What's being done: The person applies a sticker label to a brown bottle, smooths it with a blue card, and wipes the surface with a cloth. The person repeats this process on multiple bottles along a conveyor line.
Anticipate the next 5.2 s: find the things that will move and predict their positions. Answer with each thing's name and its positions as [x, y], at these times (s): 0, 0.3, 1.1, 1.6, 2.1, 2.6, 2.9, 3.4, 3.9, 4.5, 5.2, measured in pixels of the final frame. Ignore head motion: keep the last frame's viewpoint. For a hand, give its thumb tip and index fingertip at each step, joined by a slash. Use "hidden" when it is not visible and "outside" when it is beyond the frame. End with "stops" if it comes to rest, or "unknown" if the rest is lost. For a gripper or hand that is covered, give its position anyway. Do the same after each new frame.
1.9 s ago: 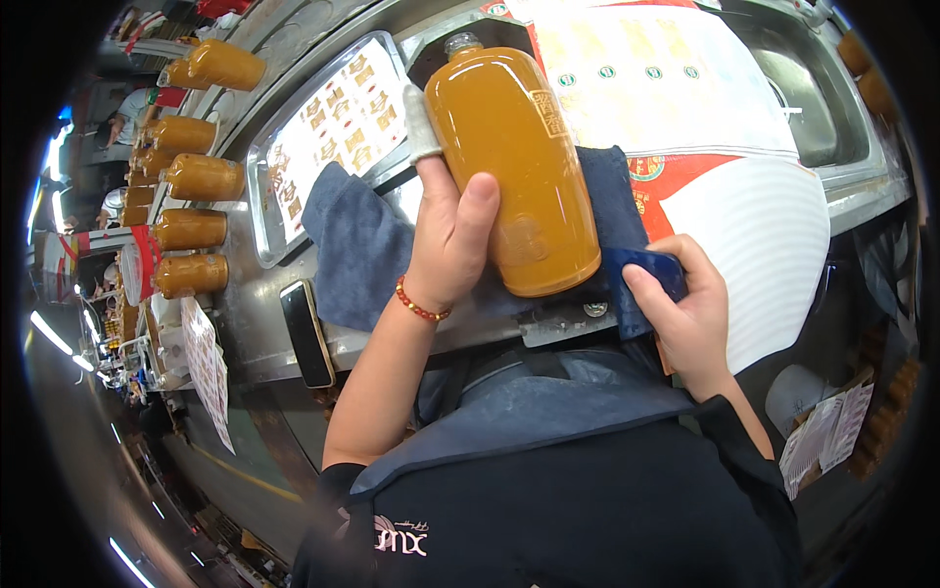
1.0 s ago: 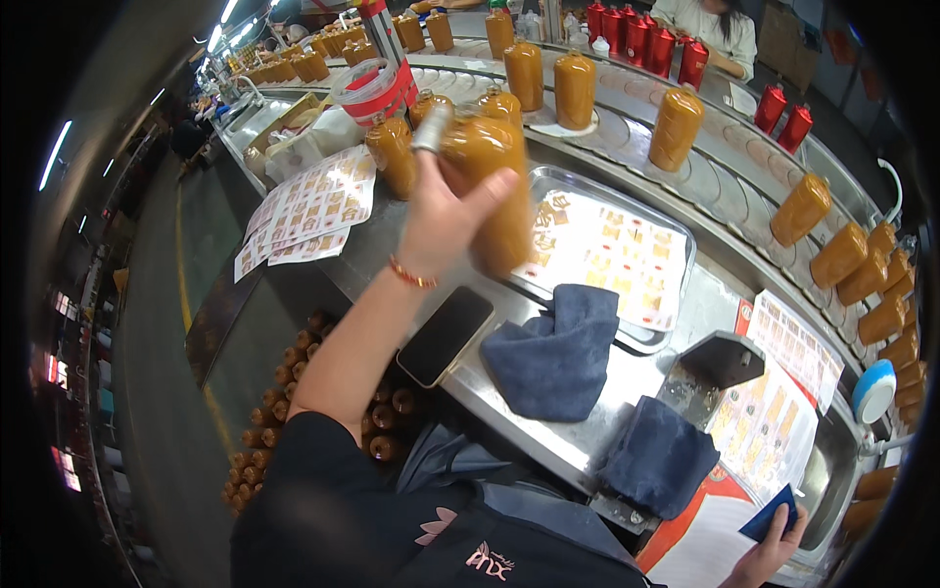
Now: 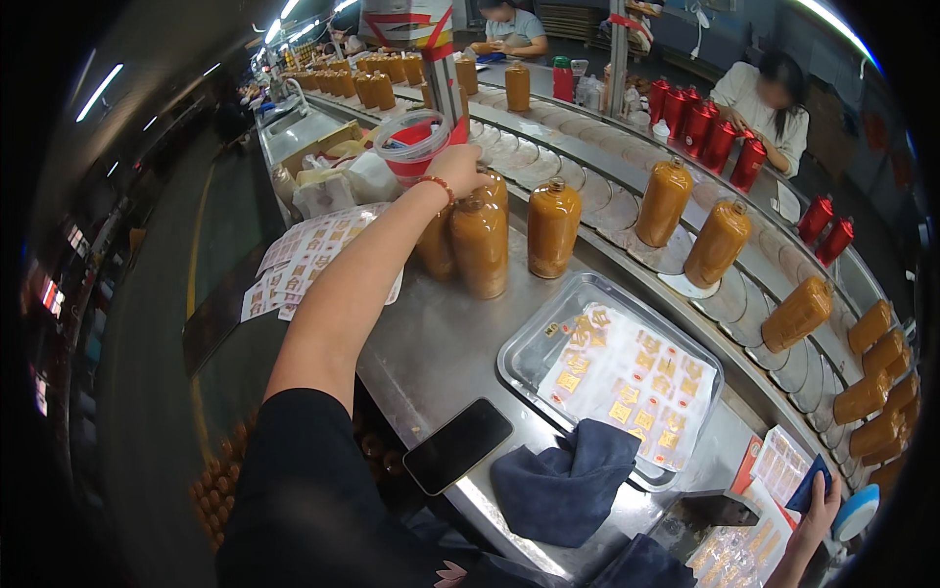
brown bottle: [552, 229] [552, 229] [552, 229] [552, 229] [552, 229] [552, 229] [523, 214] [495, 203] [490, 197] stops
brown bottle: [489, 194] [486, 181] [480, 180] [476, 179] [467, 180] stops
blue card: [809, 487] [811, 515] [795, 536] [788, 539] [782, 540] [779, 539] [774, 541] [772, 547] [763, 495] [753, 522] [755, 536]
left hand: [489, 181]/[476, 166] [489, 156]/[481, 144] [485, 155]/[476, 149] [486, 162]/[471, 149] [477, 159]/[466, 148] [527, 159]/[505, 149] [531, 184]/[521, 170] [506, 172]/[494, 156] [557, 264]/[533, 249] [542, 270]/[526, 257] [546, 284]/[531, 271]
right hand: [824, 474]/[823, 471] [824, 505]/[824, 502] [809, 526]/[813, 520] [801, 529]/[802, 527] [797, 530]/[796, 527] [792, 534]/[792, 532] [790, 535]/[790, 532] [786, 541]/[787, 536] [786, 470]/[771, 473] [781, 485]/[759, 500] [787, 502]/[766, 517]

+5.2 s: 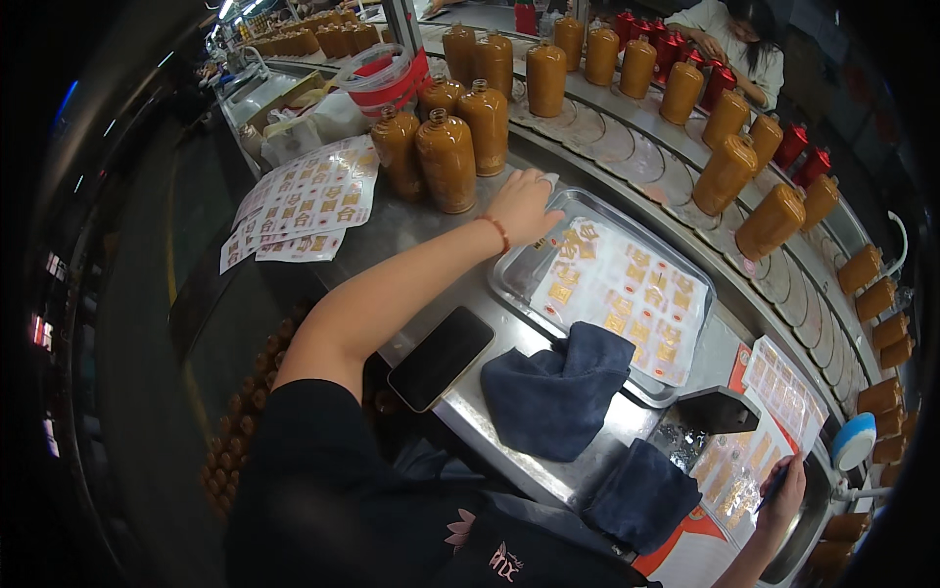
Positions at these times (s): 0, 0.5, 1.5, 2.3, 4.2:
brown bottle: [446, 162] [446, 162] [525, 139] stops
brown bottle: [724, 175] [724, 175] [724, 175] [724, 175] [720, 518]
blue card: [773, 484] [778, 500] [758, 538] [815, 383] [706, 548]
left hand: [555, 217]/[535, 202] [414, 214]/[396, 200] [546, 142]/[507, 100] [549, 144]/[508, 94] [709, 525]/[725, 418]
right hand: [802, 452]/[783, 465] [808, 471]/[790, 482] [792, 510]/[774, 518] [827, 329]/[812, 358] [701, 509]/[736, 430]

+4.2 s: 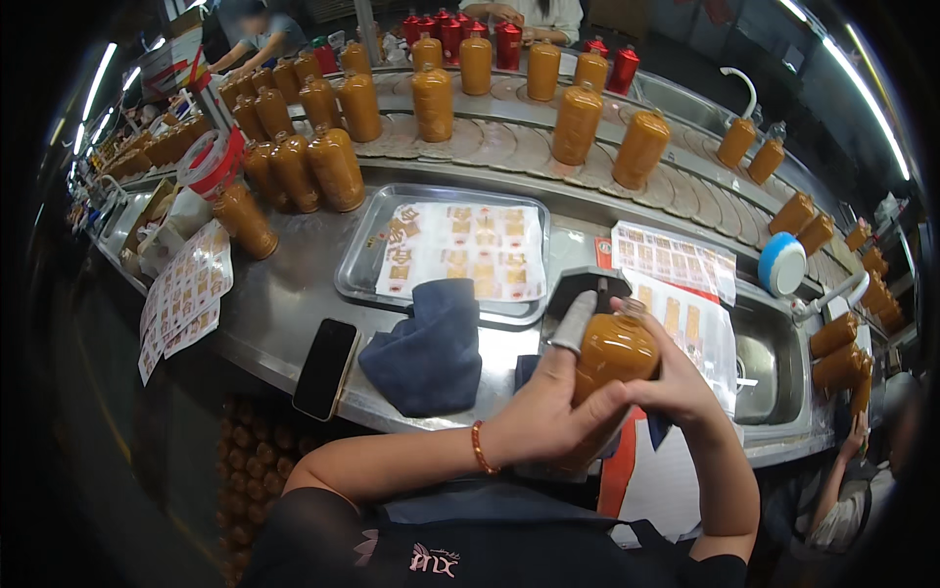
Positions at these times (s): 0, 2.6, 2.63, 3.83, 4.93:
brown bottle: [611, 375] [584, 385] [585, 384] [585, 366] [585, 366]
blue card: [658, 426] [633, 421] [634, 421] hidden hidden
left hand: [625, 396]/[587, 299] [600, 345]/[564, 314] [598, 339]/[564, 310] [436, 354]/[468, 341] [422, 393]/[456, 384]
right hand: [617, 389]/[619, 309] [600, 377]/[609, 323] [601, 373]/[608, 322] outside [600, 538]/[618, 523]

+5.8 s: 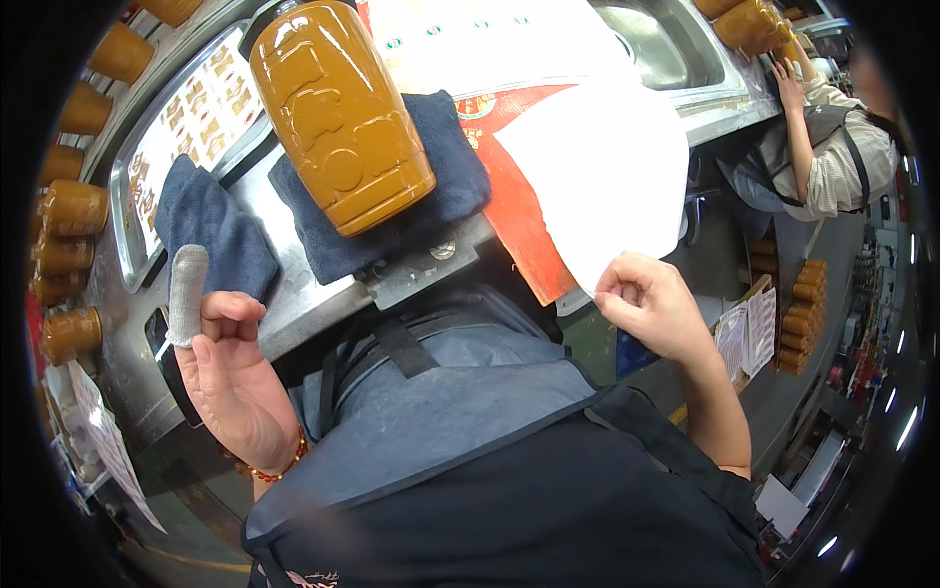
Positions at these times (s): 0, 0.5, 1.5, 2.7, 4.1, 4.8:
blue card: [632, 353] [689, 279] [779, 269] [674, 252] hidden [665, 230]
white cover sheet: [602, 176] [605, 158] [727, 192] hidden hidden hidden
thin gold sticker strip: hidden hidden hidden hidden [512, 401] [405, 207]
left hand: [189, 345]/[207, 290] [195, 337]/[208, 287] [211, 302]/[219, 264] [217, 303]/[234, 278] [531, 486]/[555, 236] [393, 282]/[360, 188]
right hand: [603, 300]/[605, 298] [681, 203]/[677, 210] [803, 249]/[798, 246] [681, 206]/[659, 204] [641, 432]/[622, 407] [625, 162]/[619, 120]

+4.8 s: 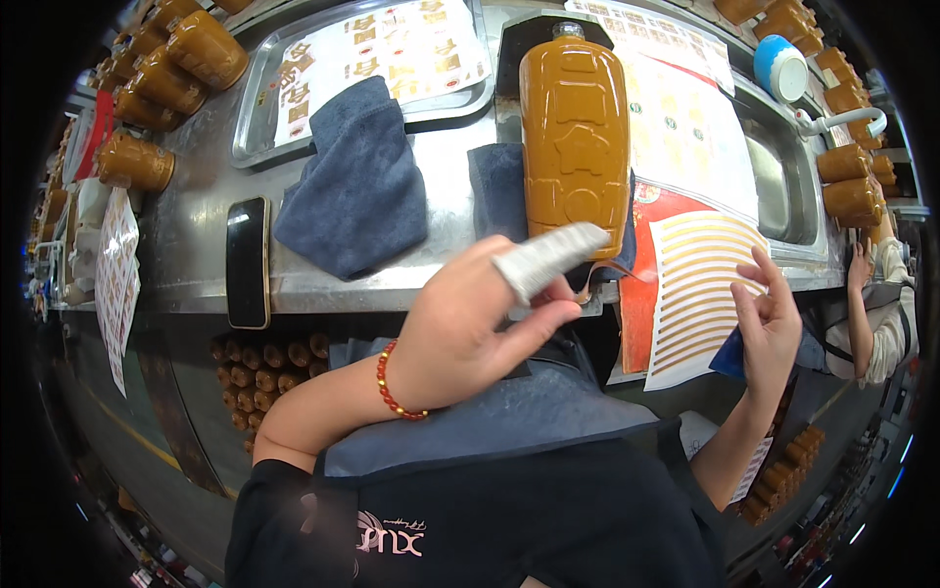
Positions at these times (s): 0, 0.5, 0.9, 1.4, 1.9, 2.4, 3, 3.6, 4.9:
blue card: [731, 356] [677, 371] [693, 386] [663, 362] [660, 331] [664, 332] [662, 330] [667, 322] [674, 329]
thin gold sticker strip: [609, 268] [612, 278] [647, 297] [602, 292] [594, 257] [597, 256] [597, 255] [601, 254] [599, 263]
left hand: [565, 315]/[585, 235] [546, 280]/[498, 162] [556, 255]/[561, 146] [572, 307]/[582, 224] [553, 269]/[541, 179] [558, 265]/[540, 166] [556, 260]/[533, 169] [562, 326]/[571, 316] [581, 255]/[586, 163]
right hand: [727, 294]/[737, 260] [636, 314]/[641, 300] [658, 327]/[662, 305] [620, 299]/[623, 288] [617, 262]/[628, 263] [622, 262]/[634, 263] [622, 258]/[635, 263] [633, 254]/[643, 254] [632, 270]/[642, 268]

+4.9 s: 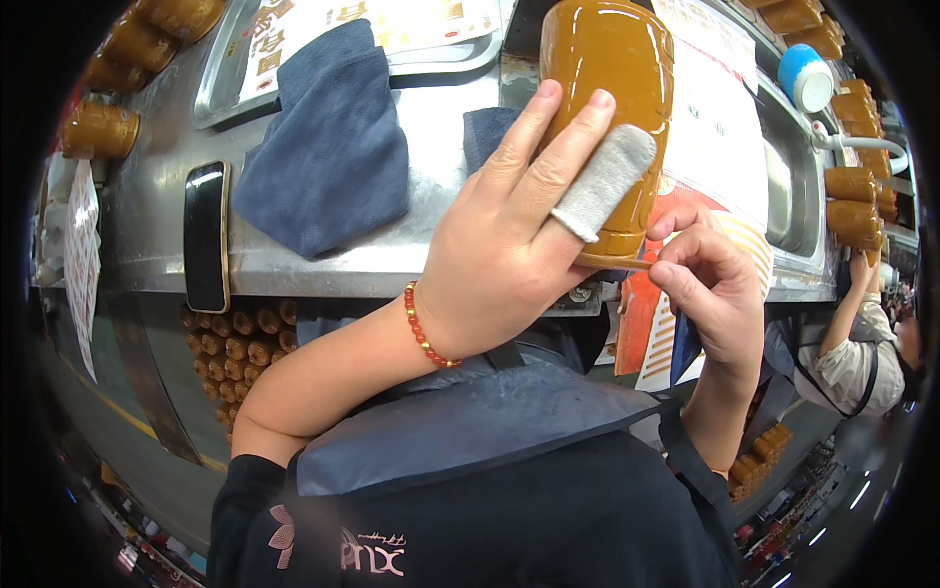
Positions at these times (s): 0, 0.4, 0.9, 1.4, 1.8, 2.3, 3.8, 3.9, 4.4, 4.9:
blue card: [684, 347] [682, 343] [680, 340] [688, 344] [684, 337] [675, 319] [696, 337] [691, 334] [675, 317] [678, 320]
left hand: [592, 249]/[622, 148] [584, 255]/[586, 122] [577, 255]/[566, 121] [573, 253]/[556, 132] [559, 256]/[532, 133] [535, 307]/[533, 255] [592, 270]/[584, 109] [592, 258]/[585, 109] [538, 280]/[567, 252] [607, 250]/[636, 178]
right hand: [648, 274]/[659, 274] [644, 270]/[653, 269] [640, 266]/[651, 266] [647, 275]/[657, 271] [642, 267]/[654, 268] [629, 258]/[640, 262] [648, 273]/[667, 276] [644, 269]/[661, 272] [626, 258]/[636, 259] [624, 264]/[631, 260]

